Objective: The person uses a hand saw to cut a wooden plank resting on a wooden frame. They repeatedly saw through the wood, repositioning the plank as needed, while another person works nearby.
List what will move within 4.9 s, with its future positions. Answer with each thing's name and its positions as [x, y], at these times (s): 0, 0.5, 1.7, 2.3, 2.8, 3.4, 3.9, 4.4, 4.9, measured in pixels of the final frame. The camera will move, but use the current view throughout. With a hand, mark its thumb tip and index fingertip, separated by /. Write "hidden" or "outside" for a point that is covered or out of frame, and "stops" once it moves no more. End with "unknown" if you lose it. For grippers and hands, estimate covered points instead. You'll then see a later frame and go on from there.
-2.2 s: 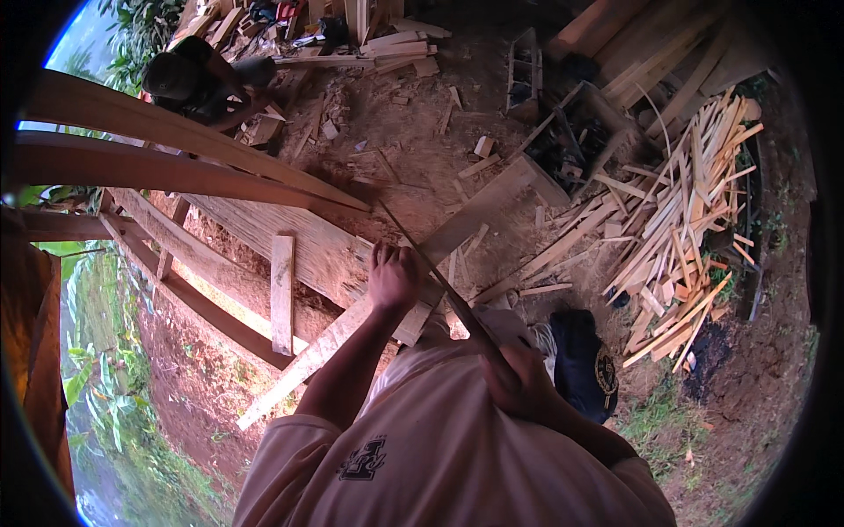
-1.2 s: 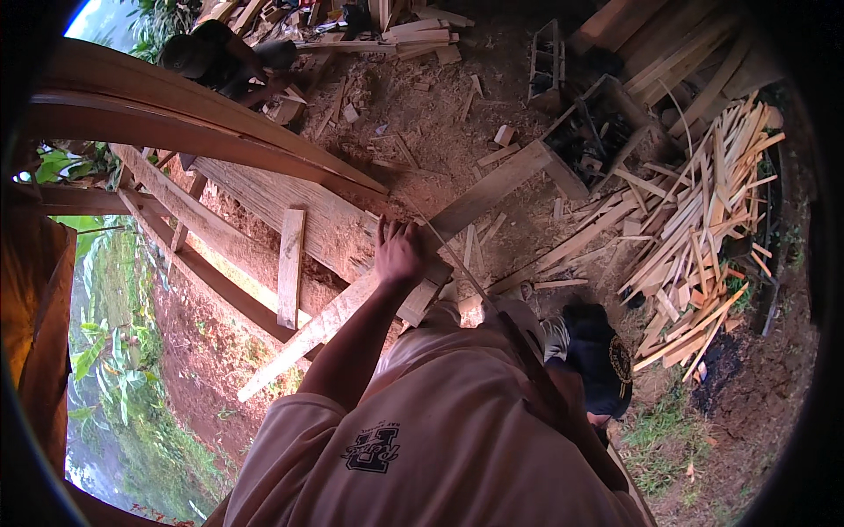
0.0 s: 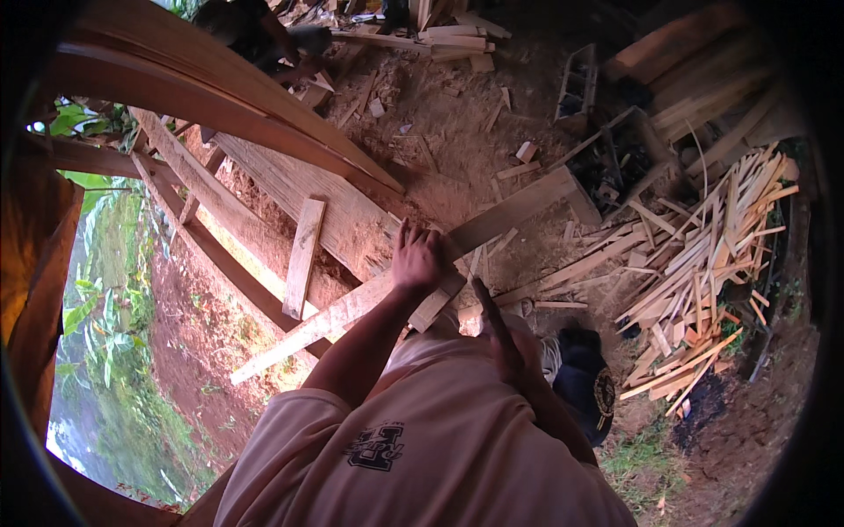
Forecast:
hand saw with wooden handle: [475, 282] [499, 323] [510, 334] [487, 312] [489, 306] [482, 294] [452, 253] [426, 225] [479, 315]
right hand: [493, 334]/[500, 337] [522, 425]/[530, 416] [519, 405]/[532, 399] [510, 419]/[523, 414] [516, 414]/[529, 408] [516, 398]/[523, 386] [480, 335]/[489, 337] [463, 313]/[468, 312] [509, 398]/[514, 396]

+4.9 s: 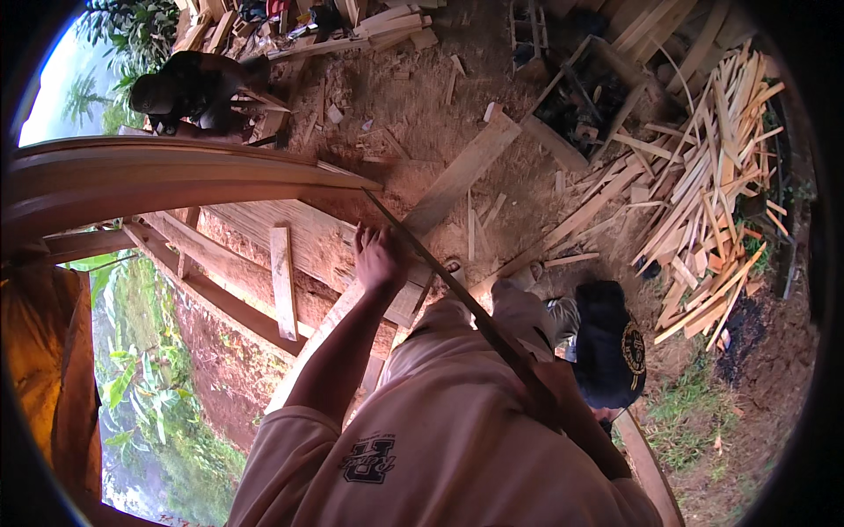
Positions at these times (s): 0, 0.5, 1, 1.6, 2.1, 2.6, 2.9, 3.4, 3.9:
hand saw with wooden handle: [464, 298] [456, 290] [429, 270] [392, 225] [446, 273] [465, 299] [468, 287] [445, 271] [414, 243]
left hand: [399, 237]/[391, 232] [410, 236]/[405, 231] [415, 242]/[407, 229] [415, 248]/[404, 229] [400, 235]/[395, 231] [404, 231]/[399, 230] [408, 236]/[404, 231] [411, 240]/[406, 231] [412, 243]/[405, 230]
right hand: [512, 379]/[520, 374] [496, 396]/[510, 390] [478, 370]/[489, 362] [432, 288]/[447, 290] [486, 344]/[493, 344] [516, 404]/[526, 402] [513, 390]/[525, 389] [508, 379]/[525, 380] [461, 324]/[471, 324]

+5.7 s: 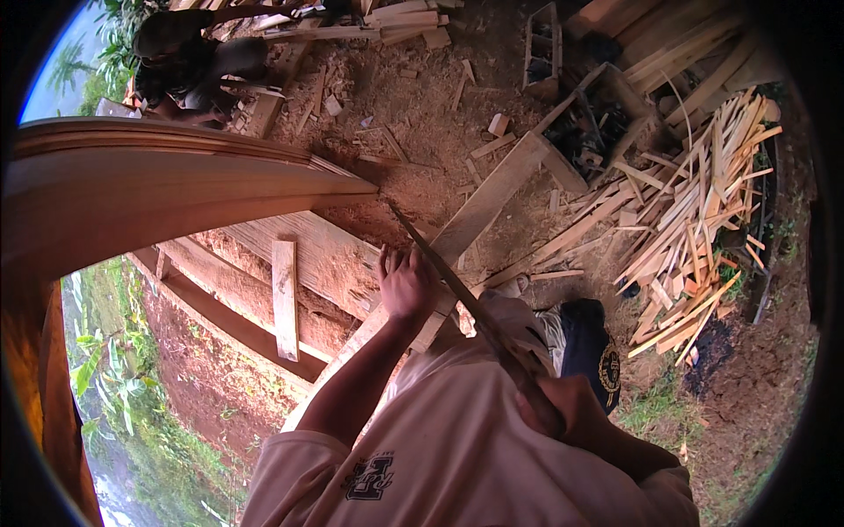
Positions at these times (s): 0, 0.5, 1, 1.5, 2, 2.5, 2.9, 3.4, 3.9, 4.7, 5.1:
hand saw with wooden handle: [468, 300] [433, 261] [438, 293] [418, 279] [420, 281] [416, 277] [413, 273] [433, 272] [453, 266] [453, 253] [449, 241]
long wooden plank: [446, 250] [444, 252] [414, 249] [403, 244] [402, 247] [409, 247] [416, 246] [426, 244] [439, 248] [440, 230] [436, 216]
left hand: [423, 262]/[418, 249] [424, 270]/[418, 252] [406, 259]/[395, 252] [395, 266]/[386, 259] [392, 270]/[384, 261] [397, 265]/[390, 257] [402, 262]/[395, 256] [409, 263]/[401, 250] [424, 251]/[417, 245] [443, 244]/[416, 228] [431, 242]/[421, 233]
right hand: [520, 405]/[532, 403] [493, 345]/[505, 348] [503, 372]/[505, 365] [476, 353]/[476, 345] [477, 359]/[479, 347] [470, 357]/[463, 343] [468, 357]/[460, 346] [481, 337]/[482, 337] [490, 336]/[486, 333] [487, 303]/[493, 307] [485, 304]/[490, 312]

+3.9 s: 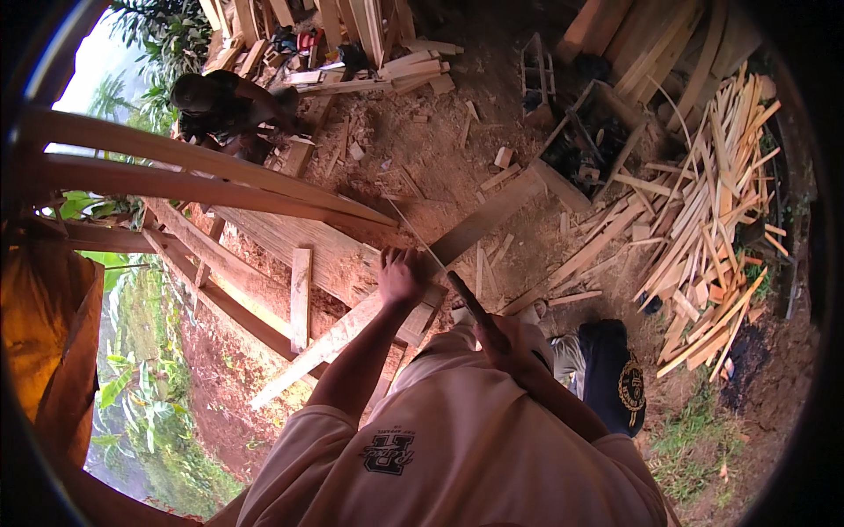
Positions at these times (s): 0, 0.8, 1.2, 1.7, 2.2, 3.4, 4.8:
hand saw with wooden handle: [442, 266] [429, 243] [424, 232] [428, 236] [434, 242] [471, 286] [429, 244]
long wooden plank: [435, 257] [438, 243] [433, 230] [438, 230] [434, 237] [436, 239] [439, 257]
left hand: [421, 260]/[417, 256] [440, 255]/[417, 243] [429, 253]/[422, 247] [428, 253]/[420, 244] [428, 254]/[420, 247] [428, 239]/[421, 240] [430, 258]/[427, 263]
right hand: [479, 331]/[477, 330] [464, 288]/[473, 295] [463, 289]/[471, 299] [473, 282]/[479, 288] [472, 295]/[478, 299] [525, 359]/[529, 360] [458, 290]/[473, 299]

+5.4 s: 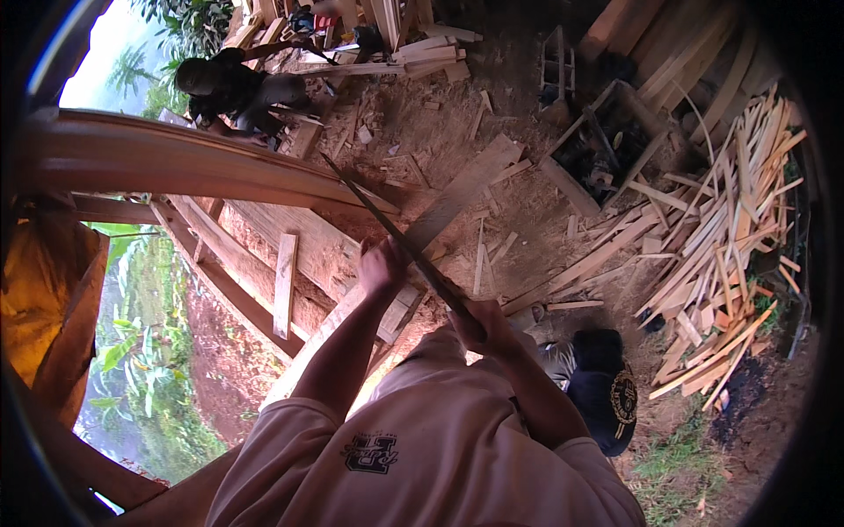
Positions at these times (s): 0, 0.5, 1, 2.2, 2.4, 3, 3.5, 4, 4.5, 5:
hand saw with wooden handle: [411, 250] [461, 326] [453, 315] [436, 284] [467, 295] [470, 305] [471, 294] [468, 289] [485, 272] [492, 251]
long wooden plank: [419, 237] [409, 239] [429, 240] [418, 237] [410, 235] [424, 236] [439, 239] [445, 227] [450, 216] [455, 220]
left hand: [394, 240]/[395, 248] [385, 239]/[387, 251] [404, 247]/[404, 253] [396, 244]/[397, 252] [393, 236]/[394, 246] [426, 254]/[406, 234] [431, 255]/[424, 243] [438, 251]/[432, 238] [449, 243]/[446, 239] [444, 243]/[445, 242]
right hand: [453, 320]/[459, 323] [515, 413]/[518, 407] [500, 415]/[505, 408] [478, 375]/[497, 376] [512, 364]/[523, 363] [500, 373]/[508, 372] [514, 381]/[525, 380] [507, 378]/[517, 382] [523, 392]/[527, 399] [523, 347]/[526, 350]

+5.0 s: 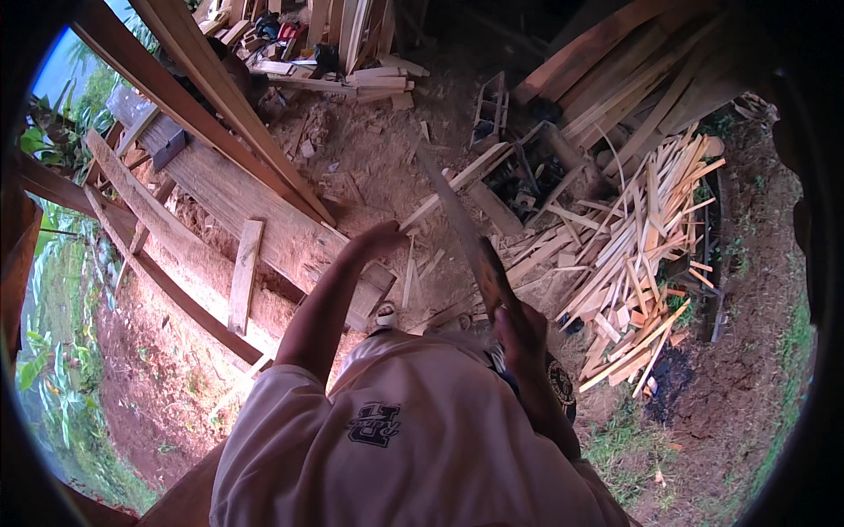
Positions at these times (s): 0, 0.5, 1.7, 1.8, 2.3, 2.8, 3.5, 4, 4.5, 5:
hand saw with wooden handle: [467, 235] [408, 198] [407, 200] [394, 199] [474, 277] [432, 221] [412, 218] [422, 239] [419, 247] [418, 255]
long wooden plank: [410, 223] [411, 225] [408, 226] [400, 225] [399, 209] [397, 225] [404, 228] [409, 239] [406, 235] [399, 250]
left hand: [401, 243]/[398, 243] [410, 247]/[398, 241] [411, 241]/[395, 239] [394, 246]/[384, 243] [390, 239]/[387, 242] [386, 242]/[382, 240] [398, 242]/[392, 241] [398, 256]/[391, 253] [407, 256]/[382, 236] [400, 269]/[379, 246]
right hand: [498, 311]/[498, 317] [438, 242]/[442, 256] [437, 247]/[443, 261] [427, 245]/[435, 259] [523, 350]/[526, 347] [462, 274]/[465, 275] [451, 270]/[453, 275] [448, 290]/[454, 290] [448, 299]/[452, 304] [446, 317]/[448, 324]

